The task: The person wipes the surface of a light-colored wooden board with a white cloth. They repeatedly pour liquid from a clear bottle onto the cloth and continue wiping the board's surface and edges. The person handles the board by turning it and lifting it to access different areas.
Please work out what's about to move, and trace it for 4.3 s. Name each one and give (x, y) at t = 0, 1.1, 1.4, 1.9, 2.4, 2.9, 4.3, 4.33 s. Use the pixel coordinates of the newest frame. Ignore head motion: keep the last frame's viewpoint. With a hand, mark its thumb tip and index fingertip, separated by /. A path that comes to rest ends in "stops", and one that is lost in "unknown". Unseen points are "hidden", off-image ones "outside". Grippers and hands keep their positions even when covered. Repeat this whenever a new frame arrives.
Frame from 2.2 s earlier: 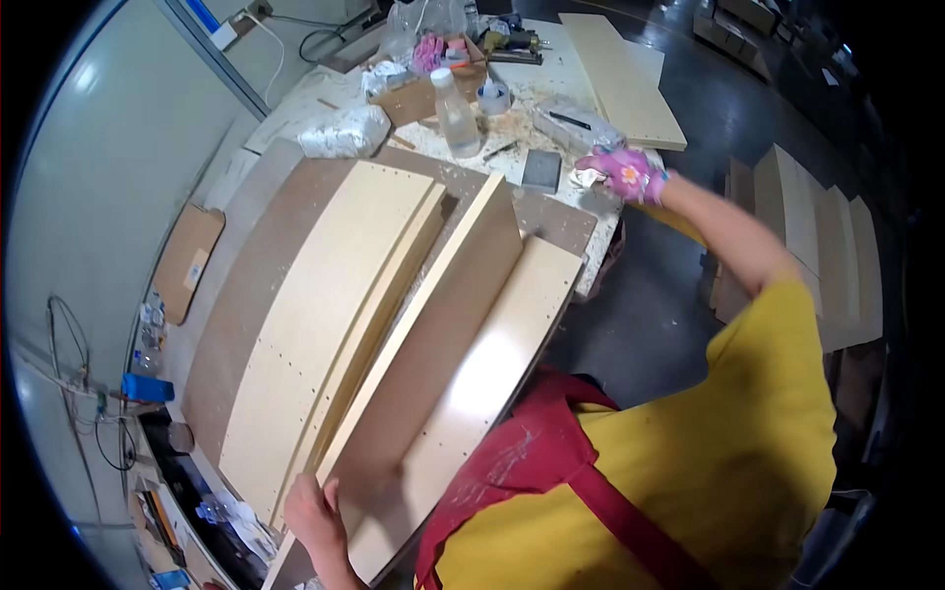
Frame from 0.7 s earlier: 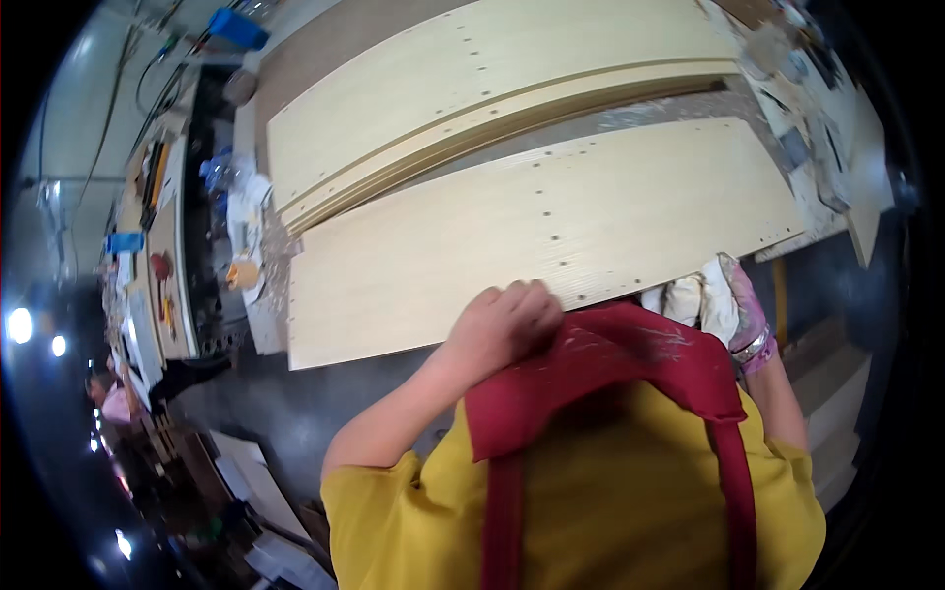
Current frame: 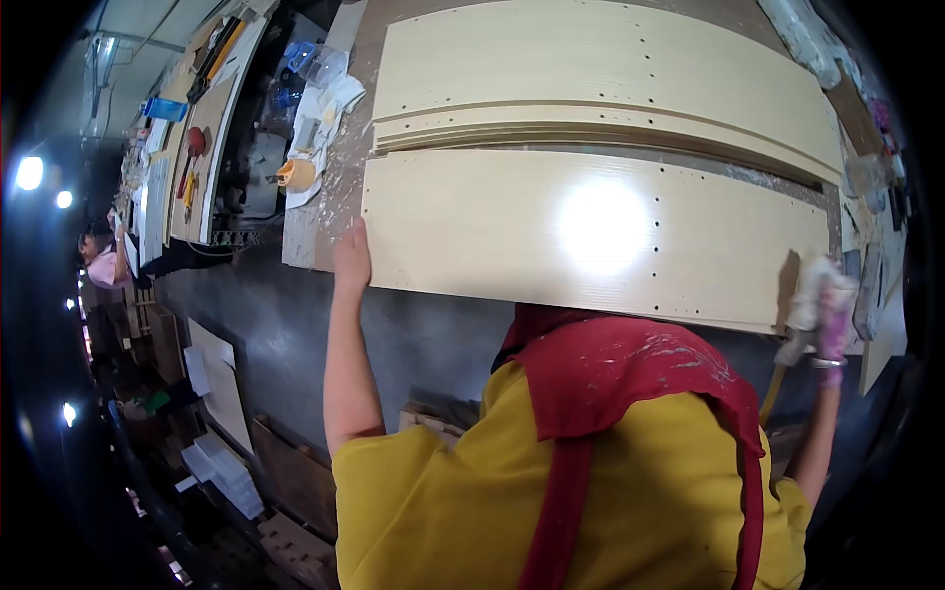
white cloth: (805, 302) (822, 232) (800, 163) (813, 211) (286, 159) (316, 212) (857, 378) (856, 372)
light wooden board with drilled holes: (620, 236) (644, 237) (644, 221) (570, 201) (551, 251) (567, 272) (746, 284) (750, 279)
left hand: (358, 221)/(363, 228) (327, 183)/(339, 186) (317, 147)/(324, 156) (273, 195)/(293, 178) (303, 201)/(320, 172) (279, 220)/(305, 203) (577, 262)/(570, 220) (591, 269)/(588, 222)
right hand: (815, 293)/(812, 277) (821, 234)/(826, 224) (786, 200)/(787, 186) (816, 270)/(813, 218) (274, 204)/(288, 182) (315, 232)/(341, 217) (876, 368)/(876, 363) (874, 361)/(873, 354)

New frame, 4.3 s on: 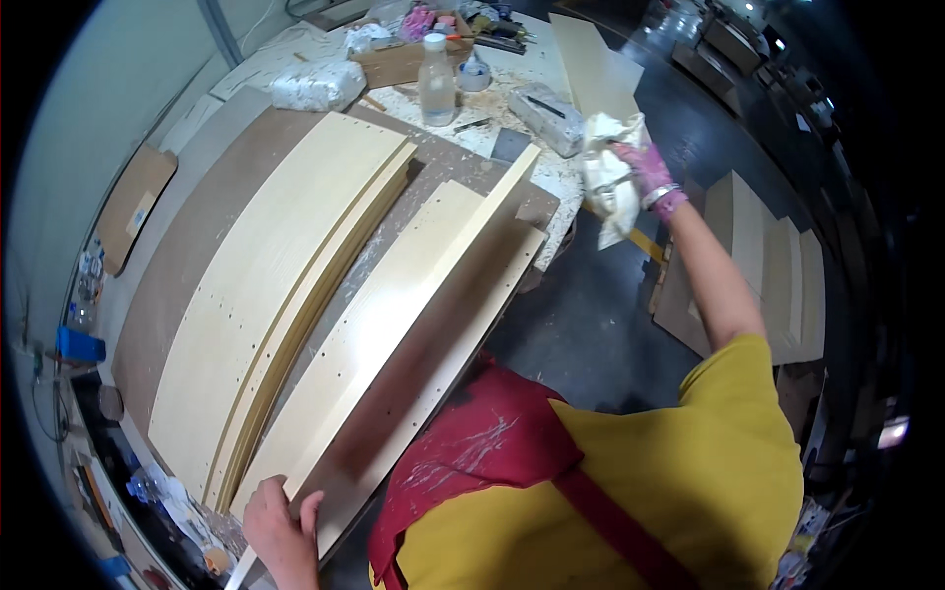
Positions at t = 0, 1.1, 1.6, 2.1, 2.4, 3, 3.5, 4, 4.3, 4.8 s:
white cloth: (610, 174) (527, 148) (494, 143) (446, 217) (447, 207) (455, 191) (471, 171) (466, 185) stops
clear bottle with white cap: (436, 83) (436, 83) (436, 83) (436, 83) (436, 83) (398, 87) (409, 170) (363, 154) (361, 142) (388, 138)
light wooden board with drilled holes: (413, 339) (428, 327) (427, 310) (461, 311) (482, 290) (480, 288) (484, 295) (477, 305) stops
left hand: (318, 492)/(283, 481) (331, 465)/(305, 460) (333, 476)/(315, 433) (401, 156)/(394, 137) (439, 98)/(402, 74) (397, 84)/(380, 82) (406, 203)/(398, 165) (370, 184)/(390, 147) (371, 159)/(388, 139) (386, 172)/(408, 144)
right hand: (607, 146)/(602, 143) (543, 166)/(528, 136) (506, 123)/(502, 130) (456, 192)/(455, 203) (470, 217)/(453, 206) (472, 182)/(450, 176) (486, 144)/(461, 140) (486, 156)/(461, 158) (482, 160)/(457, 163) (487, 164)/(461, 163)

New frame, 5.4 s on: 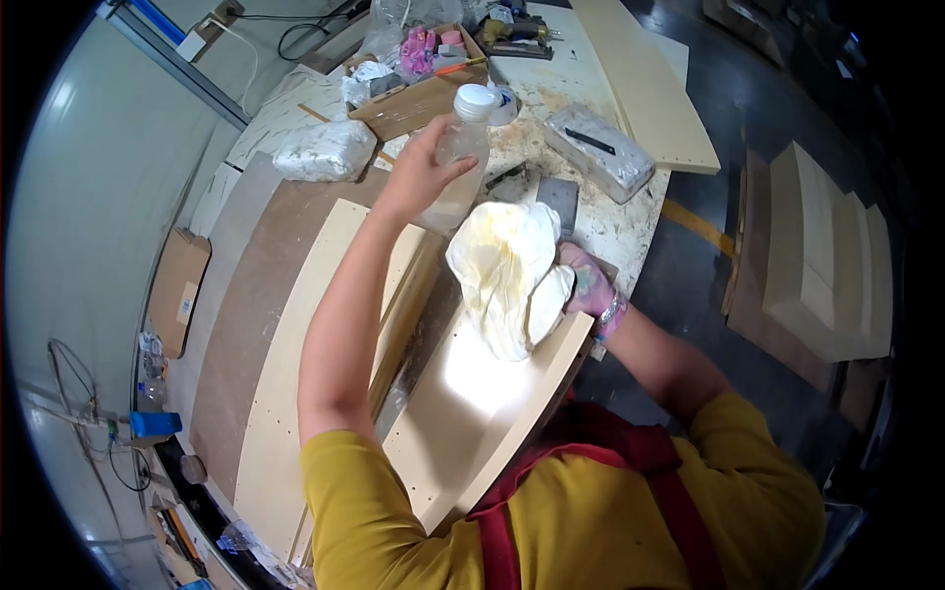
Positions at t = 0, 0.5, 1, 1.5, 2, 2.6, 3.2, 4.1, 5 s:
white cloth: (505, 273) (494, 278) (502, 260) (419, 461) (559, 273) (540, 303) (539, 326) (509, 370) (451, 495)
light wooden board with drilled holes: (520, 413) (515, 404) (485, 431) (434, 498) (465, 473) (464, 463) (472, 468) (410, 531) (401, 538)
left hand: (475, 161)/(457, 127) (454, 145)/(418, 116) (412, 587)/(375, 535) (400, 560)/(379, 553) (400, 559)/(383, 565) (404, 560)/(387, 563) (406, 563)/(392, 564) (404, 552)/(384, 553) (385, 580)/(356, 573)
right hand: (549, 262)/(515, 246) (536, 277)/(498, 257) (529, 231)/(502, 226) (474, 471)/(437, 462) (565, 324)/(549, 274) (560, 356)/(541, 324) (559, 345)/(550, 302) (521, 393)/(492, 363) (472, 494)/(417, 477)

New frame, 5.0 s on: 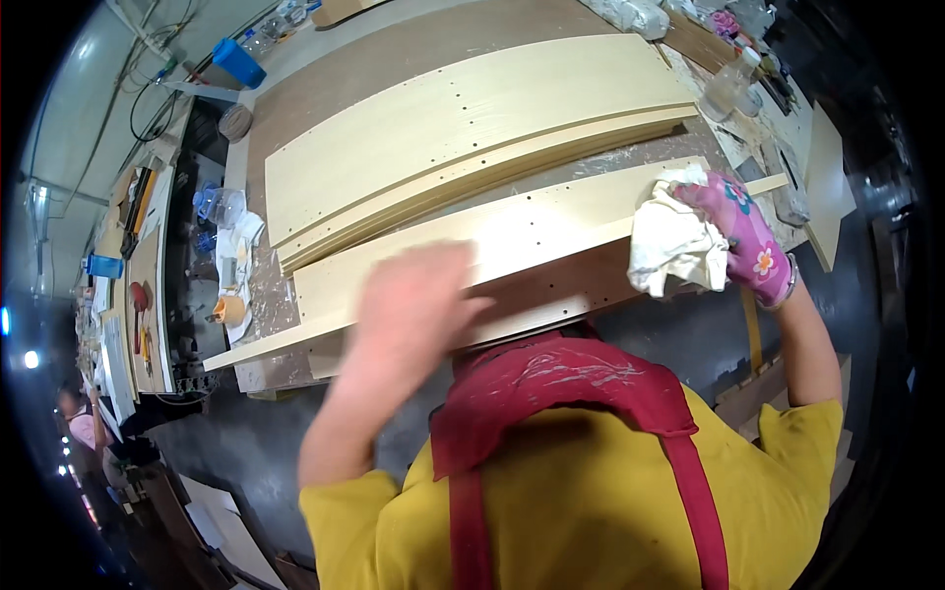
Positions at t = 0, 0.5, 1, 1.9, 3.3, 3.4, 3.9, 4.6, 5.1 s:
white cloth: (673, 236) (308, 333) (337, 314) (393, 319) (515, 263) (626, 234) (675, 225) (423, 292) (483, 285)
light wooden board with drilled holes: (532, 265) (505, 262) (525, 263) (345, 332) (454, 273) (499, 257) (574, 234) (381, 306) (439, 294)
left hand: (463, 303)/(448, 264) (309, 335)/(290, 321) (314, 335)/(295, 315) (256, 364)/(205, 338) (244, 345)/(233, 333) (247, 335)/(234, 324) (356, 312)/(319, 248) (336, 324)/(305, 316) (335, 330)/(307, 323)
right hand: (685, 250)/(675, 193) (343, 353)/(344, 335) (358, 346)/(370, 333) (380, 325)/(428, 311) (516, 260)/(543, 253) (620, 224)/(625, 211) (682, 221)/(664, 199) (444, 303)/(428, 286) (456, 300)/(506, 280)

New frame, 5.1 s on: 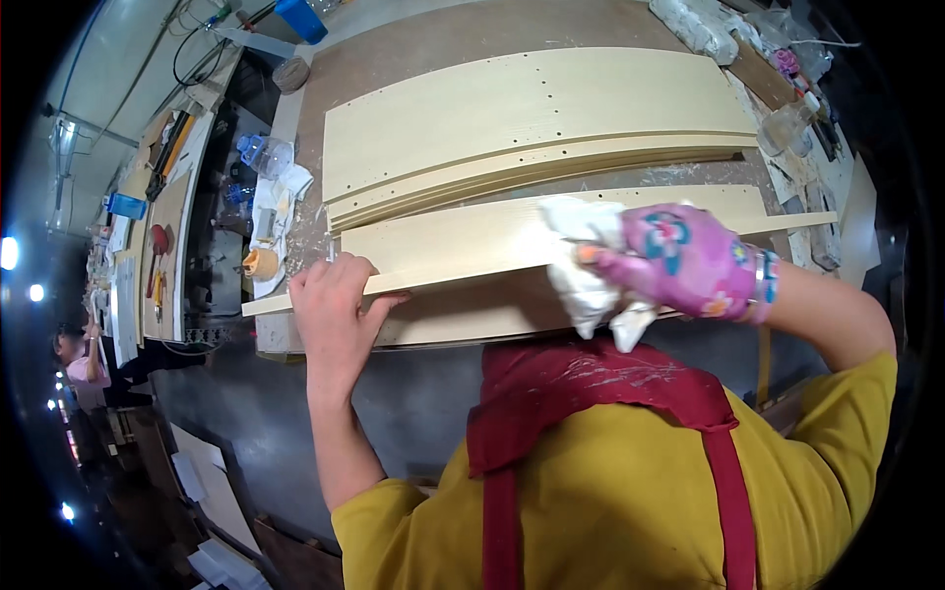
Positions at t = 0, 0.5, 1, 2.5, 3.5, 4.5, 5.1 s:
white cloth: (591, 268) (493, 285) (469, 291) (714, 223) (779, 253) (779, 246) (807, 232)
light wooden board with drilled holes: (517, 273) (650, 251) (645, 264) (623, 231) (619, 192) (623, 243) (589, 250)
left hand: (398, 294)/(370, 281) (383, 298)/(366, 284) (388, 306)/(371, 296) (491, 253)/(477, 231) (529, 139)/(499, 152) (504, 226)/(500, 192) (490, 221)/(485, 193)
right hand: (572, 277)/(605, 268) (521, 307)/(533, 291) (507, 331)/(513, 319) (738, 205)/(735, 201) (789, 226)/(785, 219) (784, 244)/(794, 231) (814, 215)/(815, 200)

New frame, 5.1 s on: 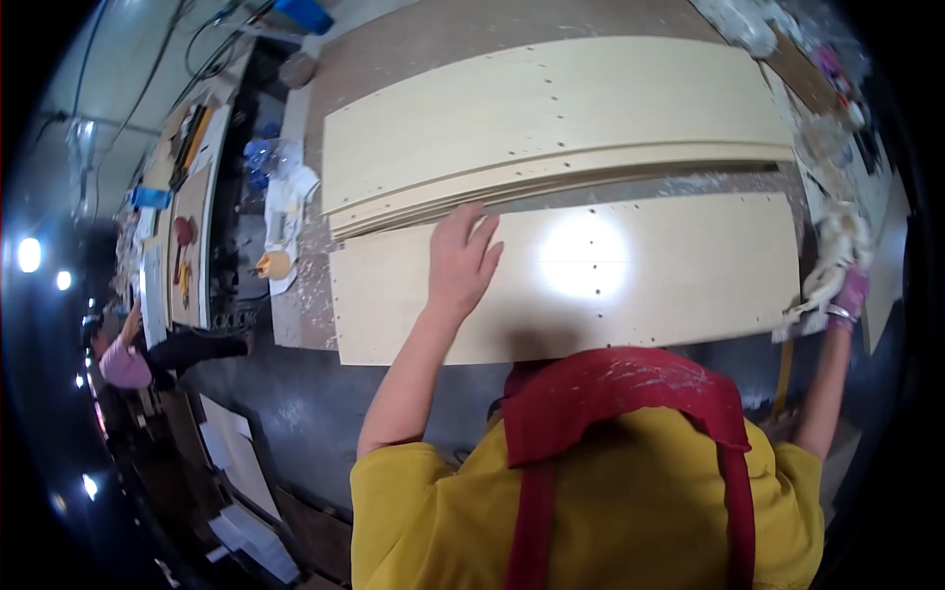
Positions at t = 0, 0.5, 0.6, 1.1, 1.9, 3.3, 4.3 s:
white cloth: (834, 258) (494, 122) (367, 140) (345, 130) (573, 68) (338, 127) (569, 46)
light wooden board with drilled holes: (583, 276) (517, 283) stops
light wooden board with drilled holes: (549, 94) (549, 94) (549, 94) (549, 94) (480, 130) (555, 117) (509, 122)
left hand: (485, 238)/(478, 209) (332, 177)/(338, 183) (335, 177)/(343, 178) (338, 180)/(348, 176) (352, 203)/(347, 193) (522, 190)/(526, 149) (496, 155)/(486, 121)
right hand: (844, 241)/(847, 223) (480, 171)/(468, 135) (376, 197)/(364, 166) (338, 172)/(332, 148) (569, 96)/(567, 65) (355, 149)/(343, 137) (563, 61)/(562, 45)

